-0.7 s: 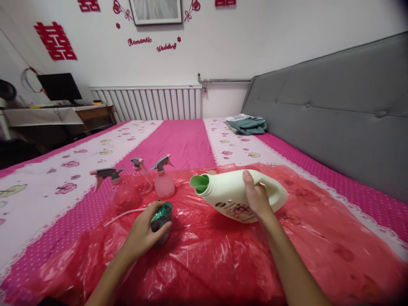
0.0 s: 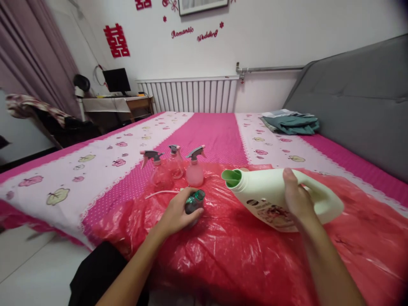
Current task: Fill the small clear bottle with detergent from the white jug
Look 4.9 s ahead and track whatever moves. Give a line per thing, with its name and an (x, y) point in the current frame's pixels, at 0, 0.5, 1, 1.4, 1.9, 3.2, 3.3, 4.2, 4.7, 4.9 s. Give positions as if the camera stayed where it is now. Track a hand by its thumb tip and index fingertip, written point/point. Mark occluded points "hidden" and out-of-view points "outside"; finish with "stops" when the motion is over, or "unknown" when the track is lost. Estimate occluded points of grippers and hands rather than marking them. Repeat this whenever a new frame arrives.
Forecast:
white detergent jug with green spout: (280, 199) (287, 197) (295, 208) (295, 206) (290, 206) (295, 209) stops
small clear bottle with dark green neck: (193, 204) (191, 202) (202, 208) (204, 207) (207, 208) (204, 214) stops
left hand: (200, 209)/(198, 195) (196, 206)/(197, 193) (206, 215)/(208, 203) (215, 213)/(210, 205) (216, 207)/(213, 206) (213, 198)/(212, 207) stops
right hand: (285, 168)/(278, 186) (294, 169)/(280, 184) (290, 179)/(289, 190) (287, 181)/(289, 193) (279, 183)/(286, 194) (275, 187)/(287, 198) stops

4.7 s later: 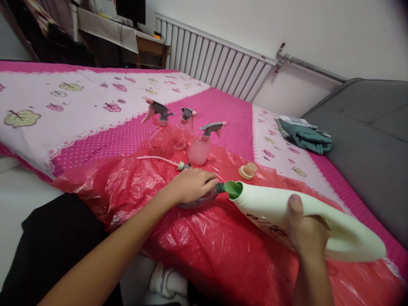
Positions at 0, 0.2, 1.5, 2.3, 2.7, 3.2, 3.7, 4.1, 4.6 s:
left hand: (219, 182)/(212, 189) (218, 182)/(212, 189) (219, 181)/(211, 189) (219, 181)/(212, 188) (219, 181)/(211, 189) (218, 179)/(212, 177) (217, 178)/(211, 180) (218, 178)/(211, 183) (219, 179)/(212, 184)

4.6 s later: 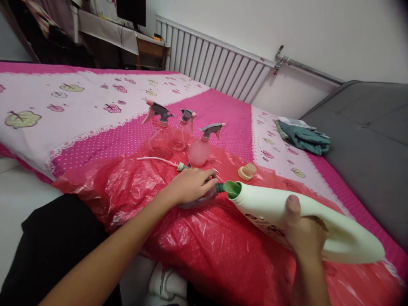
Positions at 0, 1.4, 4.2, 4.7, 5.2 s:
white detergent jug with green spout: (298, 222) (292, 207) stops
small clear bottle with dark green neck: (200, 196) (201, 190) stops
left hand: (218, 180)/(211, 184) (216, 174)/(212, 175) stops
right hand: (290, 194)/(288, 207) (289, 185)/(280, 193) (290, 183)/(280, 190) stops

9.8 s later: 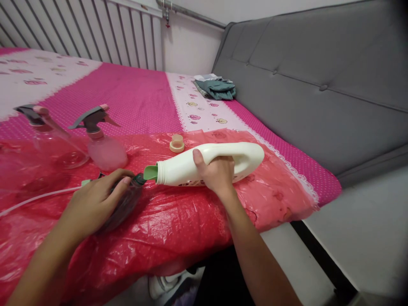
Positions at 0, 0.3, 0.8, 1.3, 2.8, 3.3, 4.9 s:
right hand: (194, 150)/(199, 156) (192, 150)/(199, 155) (191, 150)/(198, 155) (191, 151)/(198, 154) (192, 183)/(196, 163) (193, 181)/(198, 165) (196, 181)/(198, 166)

